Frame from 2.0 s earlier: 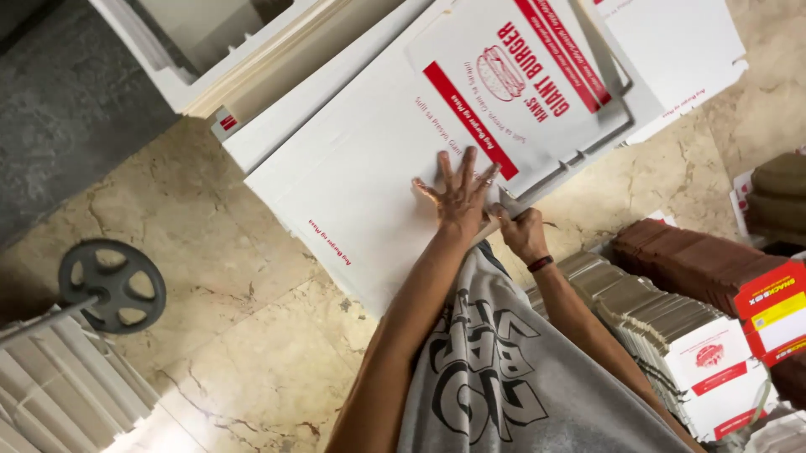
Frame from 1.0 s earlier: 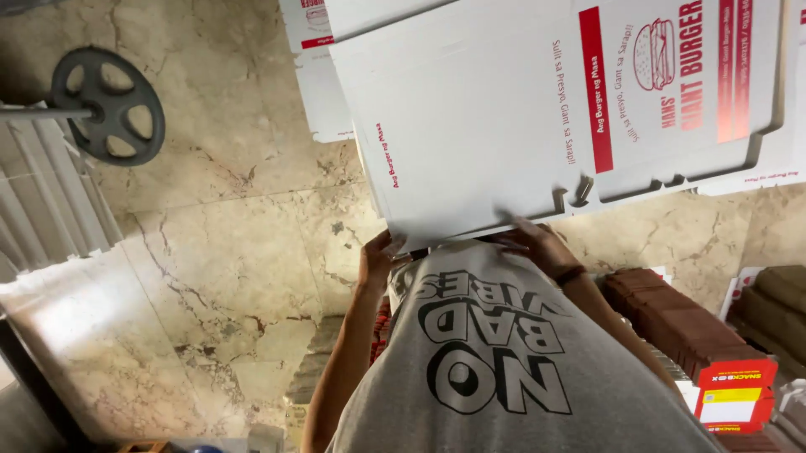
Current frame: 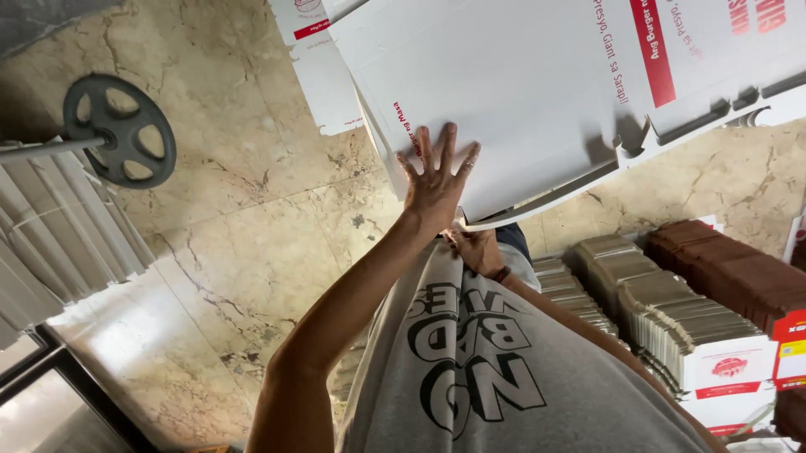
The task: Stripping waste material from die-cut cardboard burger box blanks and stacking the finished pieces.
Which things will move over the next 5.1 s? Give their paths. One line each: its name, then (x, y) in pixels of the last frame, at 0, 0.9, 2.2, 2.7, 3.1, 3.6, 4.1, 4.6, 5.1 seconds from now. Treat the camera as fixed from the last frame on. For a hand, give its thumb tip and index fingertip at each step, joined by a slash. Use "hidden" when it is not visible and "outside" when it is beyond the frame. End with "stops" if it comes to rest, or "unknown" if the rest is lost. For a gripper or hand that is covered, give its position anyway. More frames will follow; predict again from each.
bundle of white printed burger box blanks: (579, 69) (580, 52) outside (558, 39) (586, 53) (548, 55) (587, 21) (577, 4) (567, 5)
left hand: (438, 201)/(476, 147) (458, 161)/(488, 133) outside (357, 129)/(348, 95) (455, 177)/(426, 155) (445, 160)/(426, 148) (741, 52)/outside (758, 65)/outside (744, 59)/outside
right hand: (446, 228)/(450, 229) (446, 241)/(447, 225) (668, 194)/(670, 179) outside outside outside (785, 97)/(768, 111) outside outside

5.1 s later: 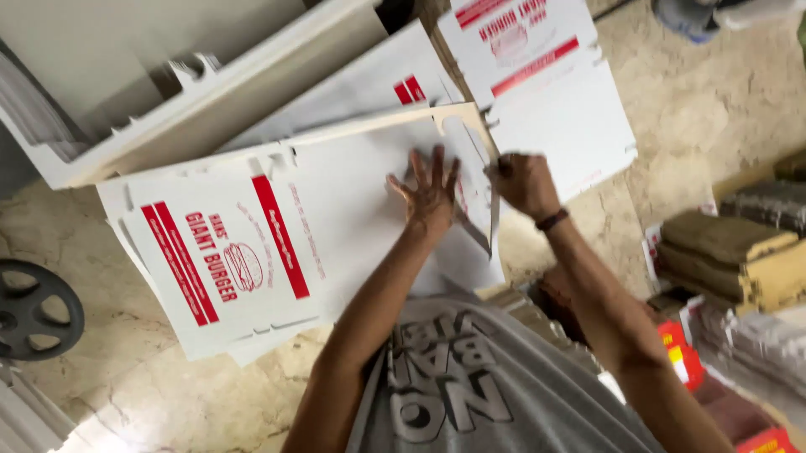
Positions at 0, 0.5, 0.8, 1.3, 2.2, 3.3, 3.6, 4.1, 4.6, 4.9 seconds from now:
bundle of white printed burger box blanks: (315, 224) (314, 223) (318, 218) (329, 224) stops
left hand: (450, 231)/(459, 169) (466, 277)/(469, 224) (473, 260)/(470, 205) (468, 254)/(466, 205) (458, 253)/(463, 201) (449, 247)/(461, 205) (373, 271)/(384, 228) (341, 297)/(343, 245) (323, 292)/(347, 240) (321, 283)/(348, 238)
right hand: (484, 178)/(495, 181) (497, 260)/(500, 260) (481, 241)/(492, 251) (472, 244)/(488, 247) (478, 251)/(470, 273) (479, 253)/(474, 265) (452, 281)/(444, 286) (355, 297)/(354, 298) (350, 292)/(342, 309) (347, 295)/(347, 312)

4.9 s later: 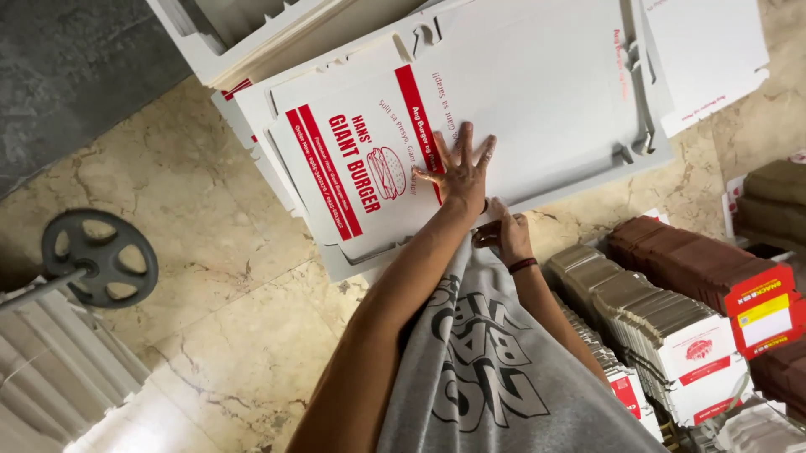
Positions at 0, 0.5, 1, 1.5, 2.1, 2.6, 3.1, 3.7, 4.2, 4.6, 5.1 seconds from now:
white cardboard offcut frame bundle: hidden hidden hidden hidden (454, 129) (452, 134) (463, 128) (481, 94) (421, 8) outside outside
left hand: (458, 191)/(492, 141) (452, 192)/(482, 136) (455, 180)/(478, 135) (334, 246)/(290, 233) (337, 254)/(326, 243) (324, 209)/(309, 211) (313, 223)/(314, 238) (256, 205)/(258, 216) (193, 133)/(210, 162) outside (172, 6)/(173, 29)
right hand: (491, 200)/(484, 221) (475, 204)/(476, 222) (482, 208)/(489, 221) (596, 192)/(607, 201) (634, 149)/(643, 131) (632, 51)/(631, 60) (642, 51)/(644, 51) outside outside outside outside

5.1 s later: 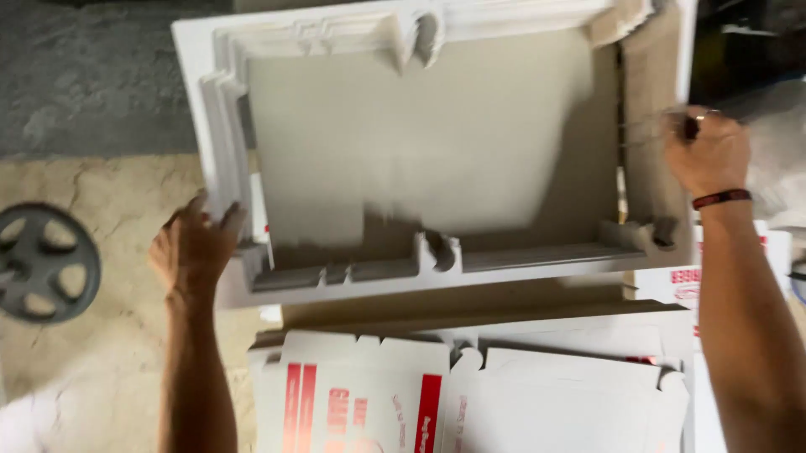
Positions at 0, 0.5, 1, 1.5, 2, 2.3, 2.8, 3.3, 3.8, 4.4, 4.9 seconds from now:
bundle of white printed burger box blanks: (479, 403) (479, 403) (479, 403) (470, 415) outside outside outside outside (763, 421) (697, 344) (708, 351)
white cardboard offcut frame bundle: (441, 145) (404, 146) (422, 141) (428, 125) stops
left hand: (227, 213)/(216, 232) (268, 268)/(198, 187) (291, 319)/(297, 266) (306, 429)/(253, 400) outside/(268, 452) outside/(247, 428) (464, 388)/(443, 413) outside outside (709, 243)/(710, 214) (708, 251)/(704, 219)
right hand: (663, 116)/(676, 118) (640, 177)/(665, 142) (607, 288)/(616, 272) outside outside outside outside outside outside outside (702, 452)/outside

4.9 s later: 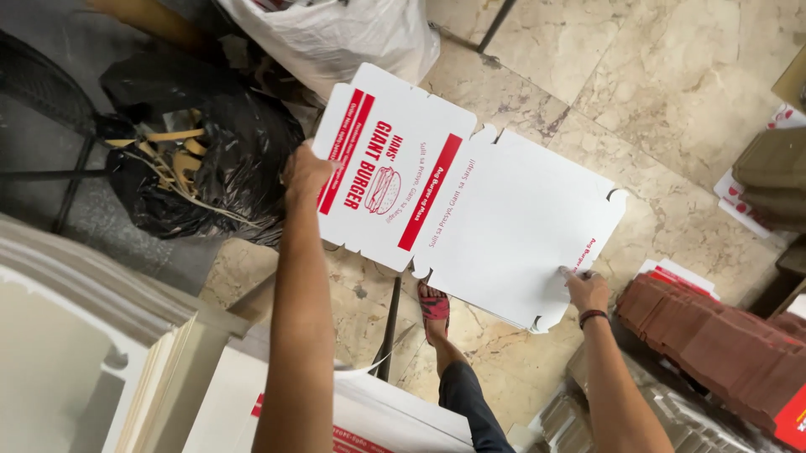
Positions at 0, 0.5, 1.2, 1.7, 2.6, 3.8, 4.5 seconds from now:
bundle of white printed burger box blanks: (463, 204) (459, 222) stops
bundle of white printed die-cut burger box sheets: (327, 422) (327, 422) (348, 361) (341, 362) (319, 402) (324, 386) (346, 392)
left hand: (341, 164)/(316, 143) outside outside outside outside outside outside
right hand: (563, 269)/(582, 273) (439, 437)/(441, 405) (447, 407)/(462, 381) (433, 415)/(455, 389) outside outside (478, 442)/(466, 423)

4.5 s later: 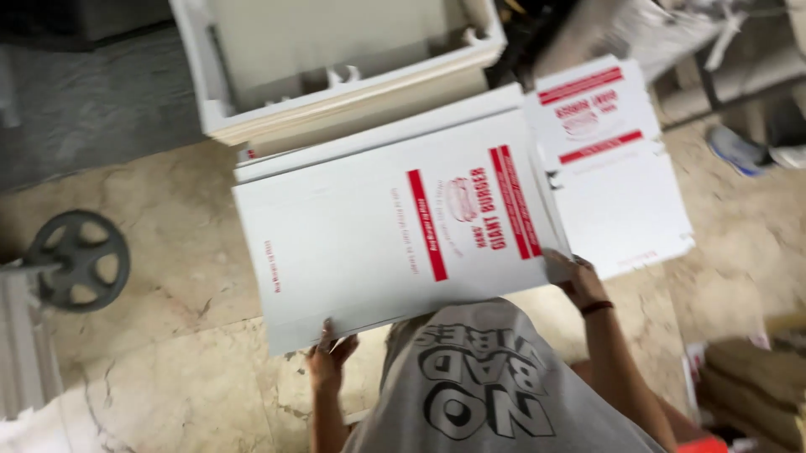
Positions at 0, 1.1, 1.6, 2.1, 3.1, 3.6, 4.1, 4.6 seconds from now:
bundle of white printed die-cut burger box sheets: (403, 229) (435, 212) (425, 221) (408, 197) (415, 196) (402, 217) (388, 216) (400, 217)
left hand: (333, 327)/(339, 327) (534, 243)/(512, 189) (498, 210)/(503, 161) (492, 201)/(509, 152) (493, 192)/(508, 161) (491, 197)/(514, 156) (422, 294)/(449, 288) (420, 288)/(463, 276)
right hand: (556, 258)/(549, 250) (556, 242)/(552, 268) (550, 187)/(551, 215) (520, 130)/(536, 143) (507, 127)/(537, 122) (549, 104)/(557, 118) (480, 294)/(470, 300) (445, 298)/(449, 300)

